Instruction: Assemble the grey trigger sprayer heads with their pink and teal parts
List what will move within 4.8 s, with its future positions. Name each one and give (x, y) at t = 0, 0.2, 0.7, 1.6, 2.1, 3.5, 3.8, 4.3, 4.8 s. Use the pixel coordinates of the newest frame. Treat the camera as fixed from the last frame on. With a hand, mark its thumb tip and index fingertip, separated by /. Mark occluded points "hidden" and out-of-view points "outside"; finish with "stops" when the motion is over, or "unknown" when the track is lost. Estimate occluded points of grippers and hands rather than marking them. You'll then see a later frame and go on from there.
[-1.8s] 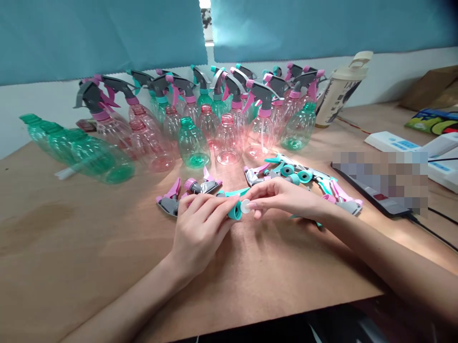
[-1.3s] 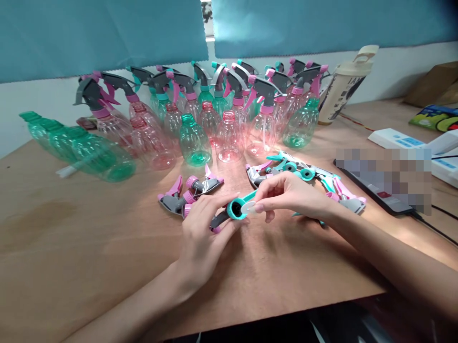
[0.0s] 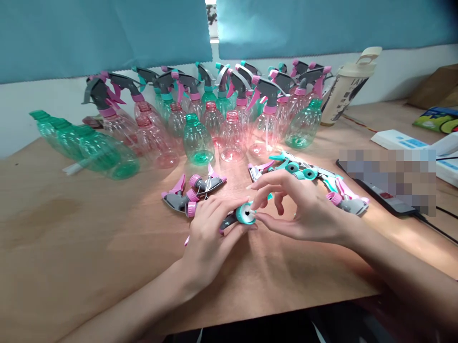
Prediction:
grey sprayer head with teal collar and trigger: (240, 215) (240, 215) (241, 218) (245, 216) (241, 215) (236, 208) (183, 191) (185, 201) (184, 196)
small white gasket: (248, 213) (246, 214) (247, 215) (249, 214) (246, 214) (238, 208) (184, 191) (185, 200) (185, 196)
left hand: (250, 222)/(250, 207) (248, 221)/(249, 205) (249, 223)/(250, 208) (249, 222)/(252, 206) (246, 221)/(250, 205) (242, 215)/(242, 199) (192, 195)/(180, 183) (193, 212)/(190, 196) (257, 200)/(260, 189)
right hand: (259, 217)/(254, 193) (260, 217)/(249, 193) (259, 217)/(247, 194) (258, 220)/(250, 200) (245, 217)/(256, 200) (254, 209)/(254, 189) (279, 198)/(277, 177) (287, 213)/(282, 205) (331, 226)/(318, 217)

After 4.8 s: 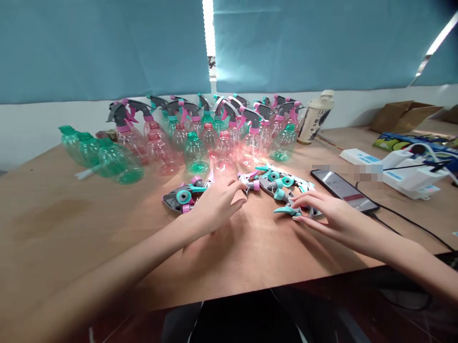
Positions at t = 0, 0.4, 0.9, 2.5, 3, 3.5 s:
grey sprayer head with pink collar and trigger: (248, 183) (252, 185) (250, 208) (243, 213) stops
small white gasket: hidden hidden (253, 207) (244, 210) (245, 212) (247, 213)
left hand: (242, 199)/(245, 191) (253, 191)/(255, 184) (253, 214)/(253, 205) (247, 220)/(248, 209) (247, 221)/(252, 207) (247, 219)/(254, 209)
right hand: (298, 218)/(290, 213) (277, 232)/(272, 214) (277, 215)/(276, 215) (261, 211)/(260, 219) (255, 208)/(269, 219) (264, 203)/(263, 219)

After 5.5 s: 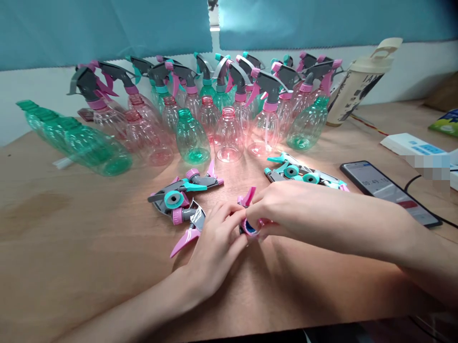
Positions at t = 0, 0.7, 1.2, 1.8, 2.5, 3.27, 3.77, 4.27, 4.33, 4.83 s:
small white gasket: hidden (253, 224) (247, 210) (248, 217) (249, 221) (257, 228) (256, 230) (251, 225) stops
left hand: (248, 232)/(257, 229) (255, 231)/(258, 222) (253, 226)/(257, 213) (252, 228)/(253, 215) (257, 231)/(254, 220) (261, 236)/(257, 217) (266, 239)/(259, 220) (264, 235)/(252, 218) stops

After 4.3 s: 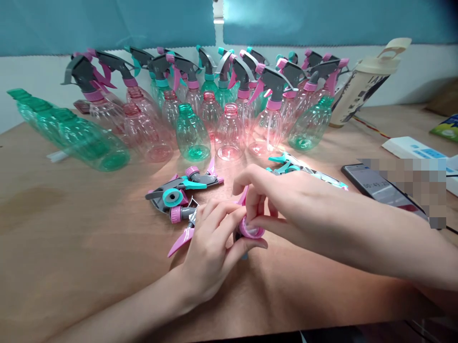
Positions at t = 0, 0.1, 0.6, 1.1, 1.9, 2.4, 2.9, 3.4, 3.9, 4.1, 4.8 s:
grey sprayer head with pink collar and trigger: (248, 228) (249, 227) (249, 227) (248, 227) (251, 227) (255, 225) (256, 223) (255, 225) (247, 222) (245, 216) (219, 195)
small white gasket: (253, 227) (254, 227) (253, 227) (252, 226) (256, 226) (260, 222) (261, 221) (259, 224) hidden hidden hidden
left hand: (264, 236)/(253, 218) (264, 236)/(253, 217) (264, 238)/(254, 217) (264, 236)/(253, 218) (251, 233)/(255, 229) (254, 229)/(266, 233) (255, 226)/(260, 235) (254, 229)/(260, 238) (245, 222)/(251, 233) (250, 222)/(255, 219) (231, 222)/(238, 200)
right hand: (261, 215)/(245, 211) (262, 214)/(248, 212) (268, 216)/(254, 220) (259, 217)/(251, 218) (263, 222)/(259, 238) (265, 218)/(264, 227) (267, 212)/(268, 222) (271, 212)/(266, 226) (260, 215)/(258, 231) (261, 205)/(262, 217) (289, 238)/(284, 225)

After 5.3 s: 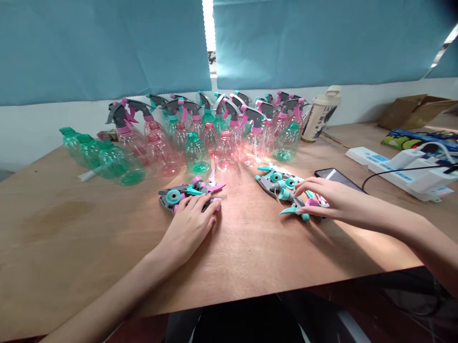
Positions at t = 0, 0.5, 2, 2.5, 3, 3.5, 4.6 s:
grey sprayer head with teal collar and trigger: (275, 189) (275, 189) (263, 188) (252, 197) (250, 220) (244, 215) (238, 211)
small white gasket: hidden hidden hidden hidden (252, 222) (248, 215) (241, 208)
left hand: (213, 216)/(219, 205) (240, 215)/(226, 191) (275, 200)/(263, 188) (256, 205)/(254, 196) (253, 230)/(250, 219) (249, 224)/(250, 209) (241, 218)/(246, 201)
right hand: (299, 211)/(294, 201) (288, 219)/(285, 190) (285, 214)/(285, 166) (267, 198)/(264, 173) (273, 203)/(269, 190) (248, 199)/(249, 200) (241, 223)/(240, 208)

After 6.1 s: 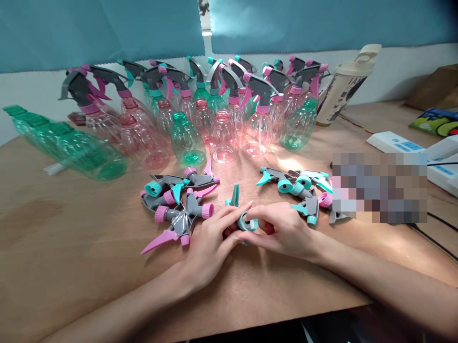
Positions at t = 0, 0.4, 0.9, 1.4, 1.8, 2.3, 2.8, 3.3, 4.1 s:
small white gasket: (250, 223) (250, 224) (250, 220) (250, 215) (249, 212) (258, 197) (258, 206) (248, 218) (251, 224)
left hand: (247, 231)/(254, 206) (245, 232)/(257, 223) (252, 232)/(259, 213) (246, 229)/(254, 216) (245, 228)/(254, 208) (241, 224)/(250, 206) (243, 224)/(250, 207) (244, 227)/(253, 211) (243, 233)/(255, 215)
right hand: (241, 239)/(242, 221) (241, 235)/(238, 224) (236, 237)/(245, 236) (243, 228)/(244, 231) (247, 214)/(251, 208) (260, 201)/(262, 190) (254, 213)/(260, 212) (246, 226)/(261, 216) (262, 226)/(260, 203)

